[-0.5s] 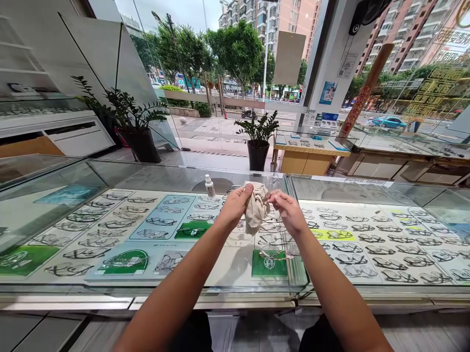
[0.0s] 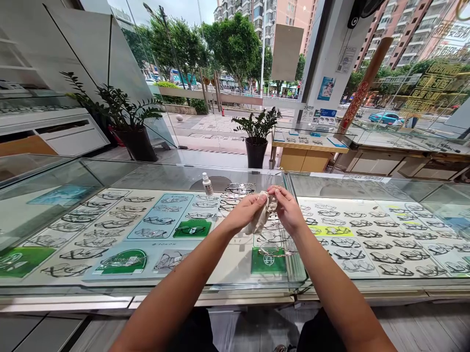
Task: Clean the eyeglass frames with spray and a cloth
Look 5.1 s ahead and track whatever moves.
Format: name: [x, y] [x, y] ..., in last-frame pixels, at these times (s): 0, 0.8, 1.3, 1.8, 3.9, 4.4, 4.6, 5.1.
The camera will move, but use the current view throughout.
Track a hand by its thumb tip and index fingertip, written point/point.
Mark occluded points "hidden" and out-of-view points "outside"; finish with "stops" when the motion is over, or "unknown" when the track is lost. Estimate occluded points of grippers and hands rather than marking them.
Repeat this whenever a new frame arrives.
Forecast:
thin-framed eyeglasses: [269, 200] [269, 201] [269, 201] [269, 199] [278, 196] [274, 194] [277, 180] [281, 169]
beige cleaning cloth: [259, 212] [259, 211] [260, 213] [260, 215] hidden [166, 211] stops
left hand: [269, 196]/[271, 208] [275, 204]/[273, 199] [273, 200]/[272, 201] [269, 193]/[270, 200] [184, 183]/[168, 178] [217, 169]/[215, 158] [272, 189]/[268, 154] [282, 176]/[271, 152]
right hand: [275, 190]/[270, 194] [272, 192]/[269, 193] [273, 191]/[271, 192] [272, 191]/[271, 193] [287, 186]/[286, 190] [282, 187]/[281, 194] [287, 176]/[289, 186] [294, 162]/[298, 175]

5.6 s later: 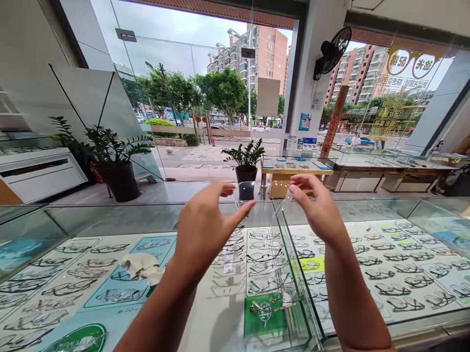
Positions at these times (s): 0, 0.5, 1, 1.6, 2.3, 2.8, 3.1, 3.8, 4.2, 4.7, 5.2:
thin-framed eyeglasses: [263, 190] [258, 187] [258, 188] [261, 187] [261, 182] [259, 183] [259, 183] [262, 183] stops
left hand: [254, 204]/[238, 193] [246, 197]/[228, 189] [247, 199]/[230, 190] [257, 196]/[238, 178] [255, 192]/[238, 174] [255, 193]/[236, 174] [254, 192]/[237, 174] [255, 190]/[242, 176] [254, 190]/[238, 175] stops
right hand: [290, 188]/[289, 180] [274, 200]/[279, 178] [271, 198]/[277, 178] [274, 197]/[280, 178] [276, 191]/[283, 173] [271, 193]/[279, 178] [270, 193]/[278, 179] [274, 191]/[282, 176] [276, 190]/[281, 170] [274, 191]/[279, 172] [290, 179]/[286, 175]

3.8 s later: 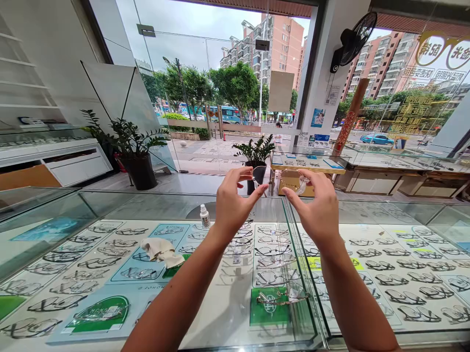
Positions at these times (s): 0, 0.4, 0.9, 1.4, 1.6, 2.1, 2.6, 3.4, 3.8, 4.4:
thin-framed eyeglasses: [275, 178] [274, 177] [273, 177] [274, 174] [274, 175] [272, 175] [271, 175] [272, 190] [275, 194] [277, 183]
left hand: [267, 185]/[255, 171] [266, 185]/[251, 169] [267, 187]/[250, 170] [264, 185]/[248, 168] [264, 187]/[250, 169] [265, 186]/[249, 167] [262, 185]/[248, 166] [271, 200]/[269, 178] [273, 203]/[269, 177] [280, 197]/[278, 201]
right hand: [287, 187]/[295, 172] [288, 186]/[295, 166] [286, 187]/[292, 167] [304, 175]/[299, 171] [303, 176]/[297, 173] [304, 172]/[292, 172] [304, 173]/[291, 170] [285, 196]/[284, 200] [284, 198]/[284, 204] [285, 187]/[283, 189]

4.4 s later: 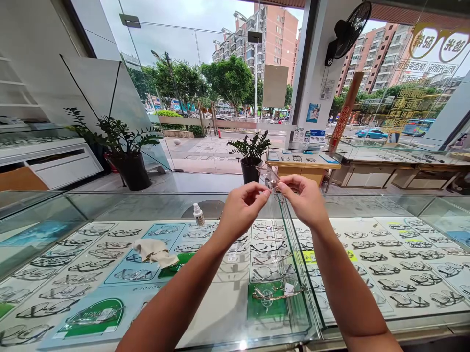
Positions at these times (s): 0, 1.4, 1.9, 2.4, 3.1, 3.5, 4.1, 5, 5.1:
thin-framed eyeglasses: [269, 179] hidden [258, 221] [232, 241] [228, 246] [234, 263] [242, 281] [253, 301] [254, 301]
right hand: [277, 183]/[276, 186] [279, 189]/[301, 205] [271, 198]/[293, 223] [327, 271]/[338, 298] [327, 284]/[333, 277] [322, 295]/[333, 294] [254, 330]/[266, 328] [260, 322]/[260, 322] [260, 323]/[260, 320]

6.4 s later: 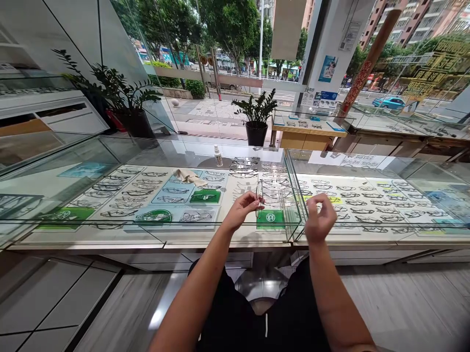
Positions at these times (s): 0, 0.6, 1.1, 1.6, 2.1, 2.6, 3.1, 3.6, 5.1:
thin-framed eyeglasses: [260, 195] [253, 193] [250, 195] [265, 205] [297, 212] [330, 217] [344, 221] [317, 216] [275, 238]
small white spray bottle: [218, 156] [218, 156] [218, 156] [218, 156] [218, 156] [211, 150] [213, 153] hidden [252, 229]
left hand: [259, 202]/[257, 203] [253, 197]/[250, 198] [250, 195]/[247, 197] [266, 213]/[262, 214] [296, 222]/[299, 221] [220, 147]/[211, 145] [219, 154]/[211, 151] unknown
right hand: [311, 198]/[307, 206] [276, 200]/[277, 206] [298, 210]/[299, 211] [266, 219]/[263, 208] [296, 221]/[295, 216] [325, 230]/[322, 228] [339, 233]/[335, 230] [315, 224]/[311, 223] [277, 225]/[274, 230]

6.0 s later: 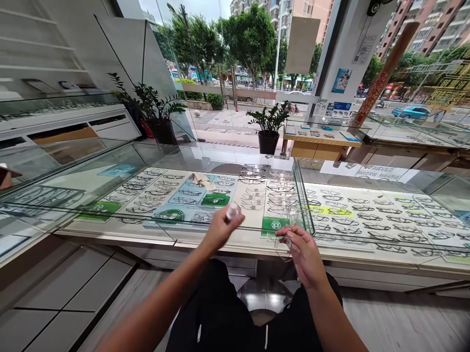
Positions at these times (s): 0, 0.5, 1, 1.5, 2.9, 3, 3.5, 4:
thin-framed eyeglasses: [284, 242] [303, 241] [298, 241] [298, 247] [279, 251] [279, 250] [284, 252] [279, 252]
beige cleaning cloth: [201, 181] [201, 181] [201, 181] hidden [262, 242] stops
small white spray bottle: [232, 212] [158, 188] [158, 192] stops
left hand: [244, 216]/[237, 220] [171, 186]/[165, 185] [172, 189]/[143, 183] unknown
right hand: [289, 230]/[284, 233] [310, 230]/[306, 230] [305, 229]/[302, 230] [305, 233]/[301, 235] [284, 243]/[280, 244] [282, 243]/[278, 245] [288, 240]/[284, 244] [285, 248]/[281, 249]

